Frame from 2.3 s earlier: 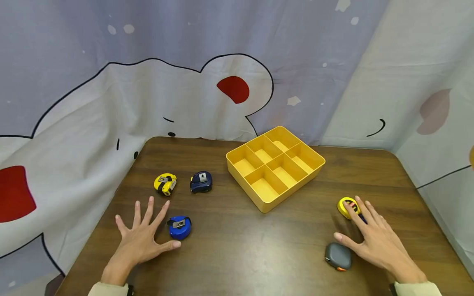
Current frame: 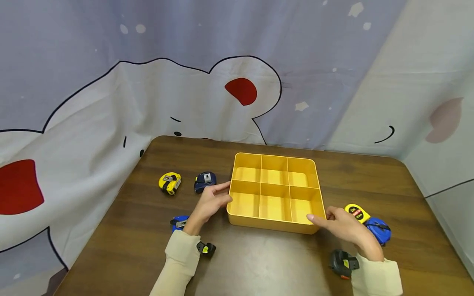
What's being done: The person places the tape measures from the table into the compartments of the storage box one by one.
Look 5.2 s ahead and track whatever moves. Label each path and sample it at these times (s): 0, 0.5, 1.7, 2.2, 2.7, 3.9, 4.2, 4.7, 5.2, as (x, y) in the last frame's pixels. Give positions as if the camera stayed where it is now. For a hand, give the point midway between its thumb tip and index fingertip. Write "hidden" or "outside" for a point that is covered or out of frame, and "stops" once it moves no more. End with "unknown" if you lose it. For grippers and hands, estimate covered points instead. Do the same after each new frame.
yellow six-compartment storage box: (275, 192) (275, 194) (276, 203) stops
dark navy tape measure: (205, 182) (205, 182) (205, 182) (207, 182) (211, 186) (215, 191) (216, 191) (216, 186) (212, 193)
left hand: (232, 190) (231, 193) (212, 175) (215, 180) (215, 186) (216, 189) (218, 188) (219, 182) (216, 191)
right hand: (314, 217) (317, 190) stops

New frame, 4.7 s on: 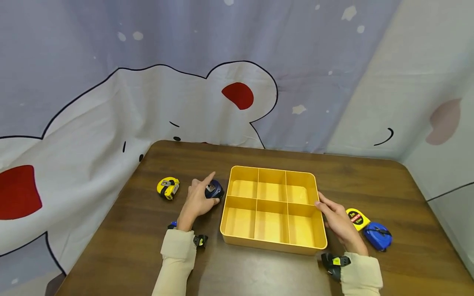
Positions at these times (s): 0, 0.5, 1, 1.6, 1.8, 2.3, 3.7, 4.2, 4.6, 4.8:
dark navy tape measure: (213, 190) (209, 197) (210, 194) (217, 191) (219, 191) (232, 194) (280, 209) (294, 212) (303, 215) (306, 216)
left hand: (217, 185) (214, 195) (214, 193) (220, 190) (223, 190) (235, 193) (281, 209) (294, 212) (303, 215) (307, 216)

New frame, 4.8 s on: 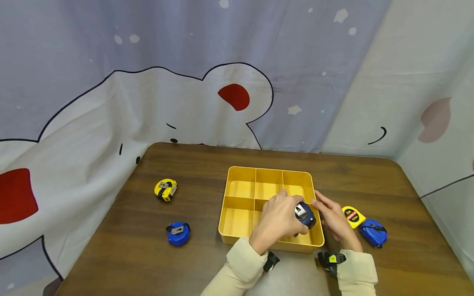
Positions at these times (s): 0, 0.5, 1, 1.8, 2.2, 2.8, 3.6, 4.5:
dark navy tape measure: (304, 215) (312, 217) (314, 221) (312, 225) (313, 228) (313, 232) hidden hidden
left hand: (304, 215) (313, 216) (315, 219) (310, 224) stops

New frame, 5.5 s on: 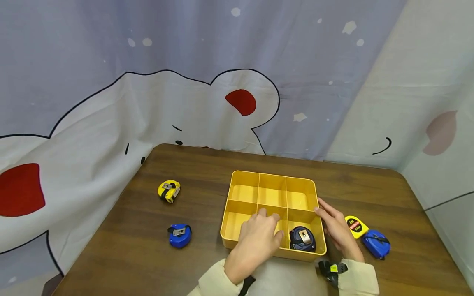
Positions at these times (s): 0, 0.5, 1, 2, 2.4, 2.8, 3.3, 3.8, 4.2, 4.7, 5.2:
small round blue tape measure: (179, 235) (179, 235) (179, 235) (182, 233) (182, 233) (183, 233) (184, 232) (185, 230) (189, 227) (192, 222) (199, 221)
left hand: (279, 226) (255, 223) (231, 226) (192, 225) (190, 227) (189, 228) (189, 229) (190, 227) (194, 224) (199, 218) (206, 216)

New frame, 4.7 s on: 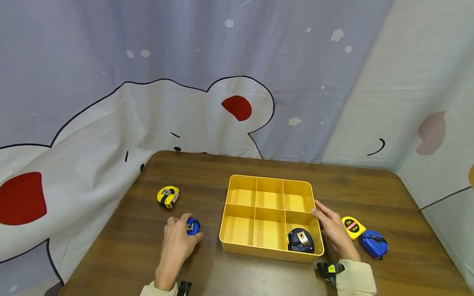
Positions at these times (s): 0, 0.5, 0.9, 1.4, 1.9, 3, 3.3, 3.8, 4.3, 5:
small round blue tape measure: (191, 226) (198, 224) (203, 222) (210, 220) (218, 217) (239, 215) (246, 215) (255, 216) (260, 217) (267, 222)
left hand: (198, 222) (205, 220) (210, 219) (217, 216) (225, 213) (245, 212) (252, 213) (261, 214) (266, 216) (272, 220)

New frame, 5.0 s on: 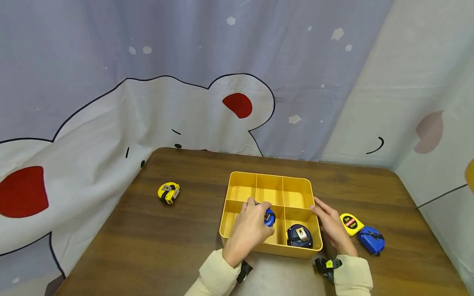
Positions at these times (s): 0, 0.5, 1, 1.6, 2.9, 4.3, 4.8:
small round blue tape measure: (267, 217) (274, 225) (277, 228) (280, 234) hidden (270, 233) (270, 233)
left hand: (271, 216) (277, 224) (278, 228) (274, 231) (276, 227) (218, 195) (189, 186)

